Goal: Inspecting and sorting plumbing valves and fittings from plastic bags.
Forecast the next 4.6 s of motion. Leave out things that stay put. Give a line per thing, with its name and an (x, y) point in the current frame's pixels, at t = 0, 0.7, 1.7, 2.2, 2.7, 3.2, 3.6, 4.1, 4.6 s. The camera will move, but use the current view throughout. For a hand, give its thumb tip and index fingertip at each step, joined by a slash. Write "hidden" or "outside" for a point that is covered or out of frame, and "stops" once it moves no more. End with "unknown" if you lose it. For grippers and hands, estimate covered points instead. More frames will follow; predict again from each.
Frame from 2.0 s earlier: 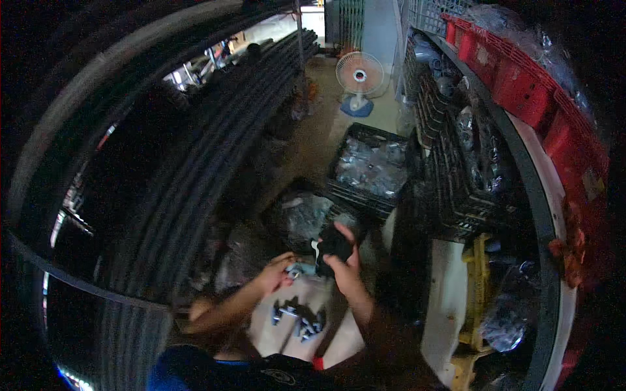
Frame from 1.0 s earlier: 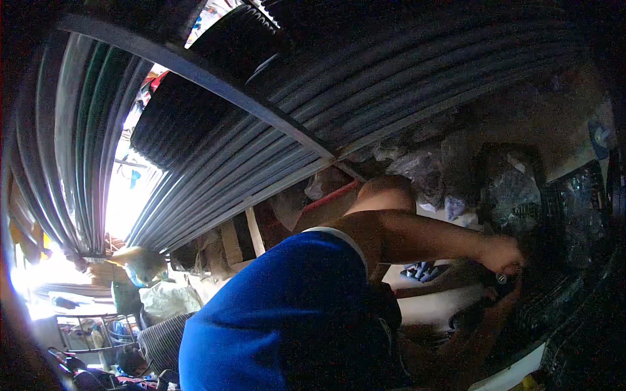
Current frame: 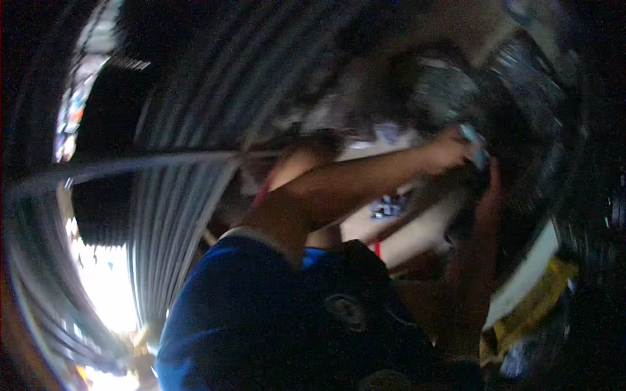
black wiping cloth: (478, 174) (458, 172) (480, 160) (492, 160) (505, 162) (516, 170) (518, 177) (520, 179) (510, 181)
grey plastic tee fitting: (472, 144) (462, 150) (461, 149) (463, 163) (422, 128) hidden hidden hidden hidden
left hand: (477, 147)/(475, 142) (453, 144)/(458, 159) (462, 156)/(463, 144) (458, 163)/(457, 160) (419, 120)/(412, 116) (415, 127)/(413, 119) (420, 138)/(420, 129) (423, 144)/(421, 133) (368, 159)/(359, 157)
right hand: (497, 165)/(501, 155) (454, 168)/(467, 162) (473, 152)/(485, 146) (489, 154)/(500, 156) (530, 169)/(522, 165) (543, 172)/(538, 159) (546, 177)/(539, 162) (549, 174)/(535, 155) (539, 173)/(531, 161)

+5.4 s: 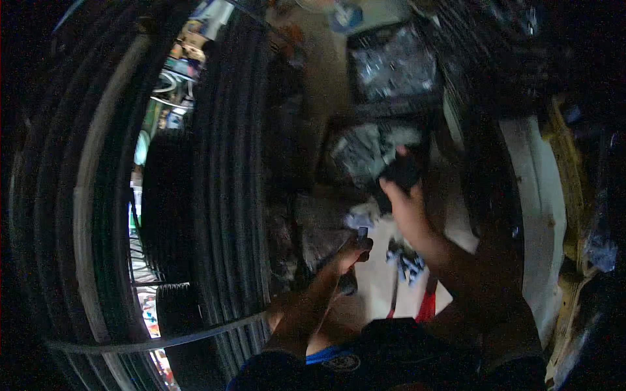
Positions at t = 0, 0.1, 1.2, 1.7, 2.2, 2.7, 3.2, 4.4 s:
black wiping cloth: (399, 176) (375, 204) (391, 176) (405, 222) (371, 319) (365, 294) (388, 251) (396, 210)
grey plastic tee fitting: (362, 238) (352, 231) hidden hidden hidden hidden hidden (387, 214)
left hand: (365, 240)/(368, 245) (339, 225)/(359, 226) (391, 260)/(405, 258) (394, 338)/(402, 324) (344, 342)/(340, 330) (324, 300)/(321, 283) (367, 275)/(363, 257) (384, 204)/(395, 209)
right hand: (382, 182)/(399, 153) (364, 217)/(372, 181) (379, 179)/(395, 165) (396, 235)/(404, 221) (382, 323)/(371, 316) (367, 300)/(365, 288) (380, 270)/(382, 256) (393, 221)/(389, 199)

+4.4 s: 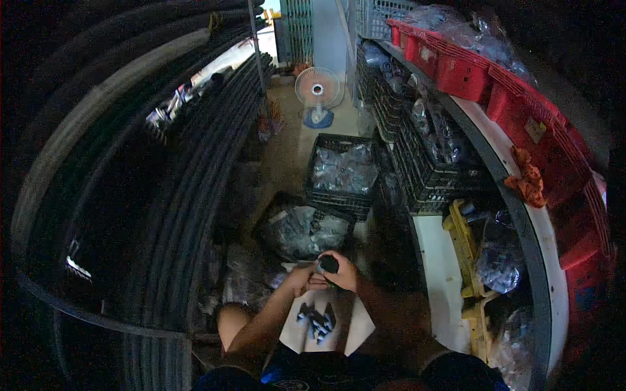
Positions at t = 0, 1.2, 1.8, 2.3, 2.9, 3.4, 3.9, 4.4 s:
black wiping cloth: (329, 264) (350, 272) (352, 249) (354, 245) (347, 249) (334, 263) (330, 253) (301, 264)
grey plastic tee fitting: (319, 268) (337, 272) hidden hidden hidden hidden hidden hidden
grey plastic tee fitting: hidden hidden (305, 315) (305, 315) (305, 315) (303, 316) (303, 283) (283, 269)
left hand: (316, 262)/(322, 269) (337, 278)/(337, 269) (294, 264)/(284, 264) (306, 267)/(298, 265) (298, 311)/(290, 303) (302, 323)/(295, 321) (297, 290)/(291, 293) (286, 263)/(288, 270)
right hand: (325, 272)/(324, 255) (344, 247)/(361, 242) (355, 229)/(372, 227) (359, 224)/(363, 221) (354, 237)/(355, 233) (336, 262)/(335, 250) (330, 239)/(331, 235) (293, 267)/(298, 253)

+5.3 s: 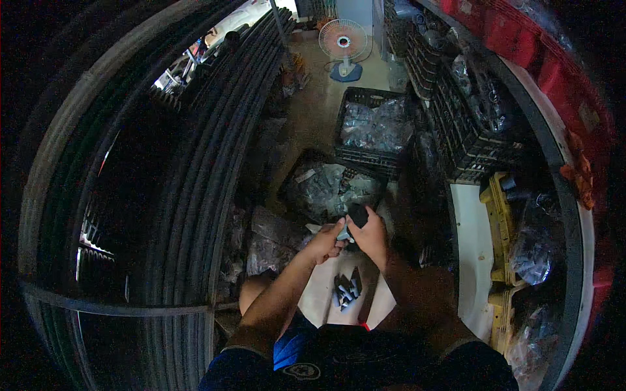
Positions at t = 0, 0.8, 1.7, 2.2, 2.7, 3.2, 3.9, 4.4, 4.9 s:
black wiping cloth: (358, 216) (362, 212) (367, 217) (343, 221) (352, 222) (353, 222) (342, 226) (348, 220) (356, 232)
grey plastic tee fitting: (343, 233) (348, 227) (349, 222) (344, 224) (338, 226) (333, 228) hidden hidden (345, 219)
left hand: (342, 220)/(345, 234) (349, 228)/(340, 231) (353, 223)/(349, 213) (319, 211)/(346, 214) (338, 214)/(354, 217) (329, 211)/(342, 217) (340, 217)/(342, 219) (338, 214)/(338, 210) (351, 217)/(349, 209)
right hand: (351, 217)/(356, 212) (355, 213)/(359, 212) (363, 215)/(366, 205) (333, 227)/(341, 204) (343, 223)/(349, 212) (346, 226)/(350, 212) (333, 241)/(344, 220) (339, 228)/(346, 216) (358, 216)/(364, 221)

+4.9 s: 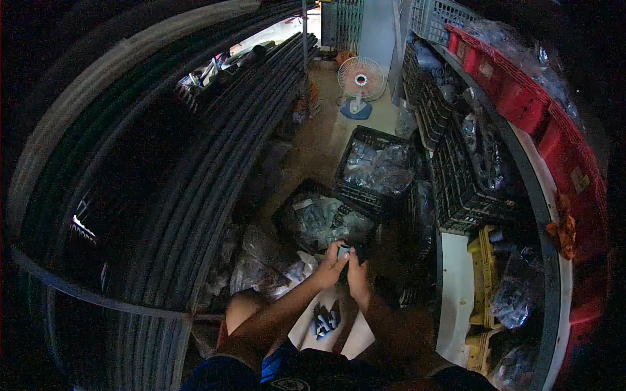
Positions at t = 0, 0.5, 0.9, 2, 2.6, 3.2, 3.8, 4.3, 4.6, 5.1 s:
black wiping cloth: (347, 266) (346, 259) (362, 248) (371, 239) (373, 257) (370, 244) (346, 256) (349, 256) (351, 256) (343, 252)
grey plastic tee fitting: hidden hidden hidden (319, 324) (317, 324) (340, 266) (350, 243) (355, 245) (362, 251) hidden
left hand: (346, 252)/(345, 243) (336, 254)/(337, 251) (346, 263)/(346, 268) (318, 258)/(314, 261) (315, 326)/(312, 322) (321, 273)/(327, 266) (333, 242)/(347, 247) (335, 246)/(348, 252) (339, 247)/(346, 246) (332, 249)/(343, 249)
right hand: (352, 252)/(356, 257) (341, 265)/(346, 250) (353, 247)/(368, 243) (401, 219)/(383, 222) (400, 238)/(383, 236) (386, 232)/(374, 230) (336, 265)/(357, 242) (341, 260)/(355, 248) (348, 253)/(345, 256) (343, 252)/(361, 239)

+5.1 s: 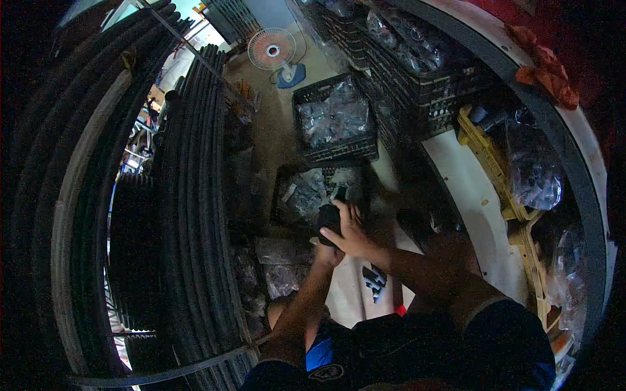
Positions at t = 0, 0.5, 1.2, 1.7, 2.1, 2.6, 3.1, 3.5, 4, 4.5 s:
black wiping cloth: (329, 223) (329, 228) (340, 230) (354, 237) (339, 235) (340, 236) (362, 246) (352, 220) (351, 217) (341, 217)
grey plastic tee fitting: hidden hidden hidden (331, 222) (329, 251) (327, 247) (325, 224) (330, 226) (337, 237) (321, 239)
left hand: (326, 222)/(337, 215) (327, 225)/(338, 219) (323, 223)/(340, 217) (337, 217)/(338, 210) (336, 223)/(339, 229) (326, 218)/(343, 227) (335, 223)/(330, 215) (329, 216)/(335, 221) (346, 220)/(351, 212) (335, 221)/(351, 227)
right hand: (327, 224)/(340, 200) (330, 246)/(319, 227) (330, 227)/(335, 217) (353, 206)/(350, 208) (328, 231)/(330, 219) (328, 227)/(332, 219) (339, 228)/(338, 226) (343, 203)/(347, 199) (340, 208)/(347, 193) (336, 210)/(333, 189)

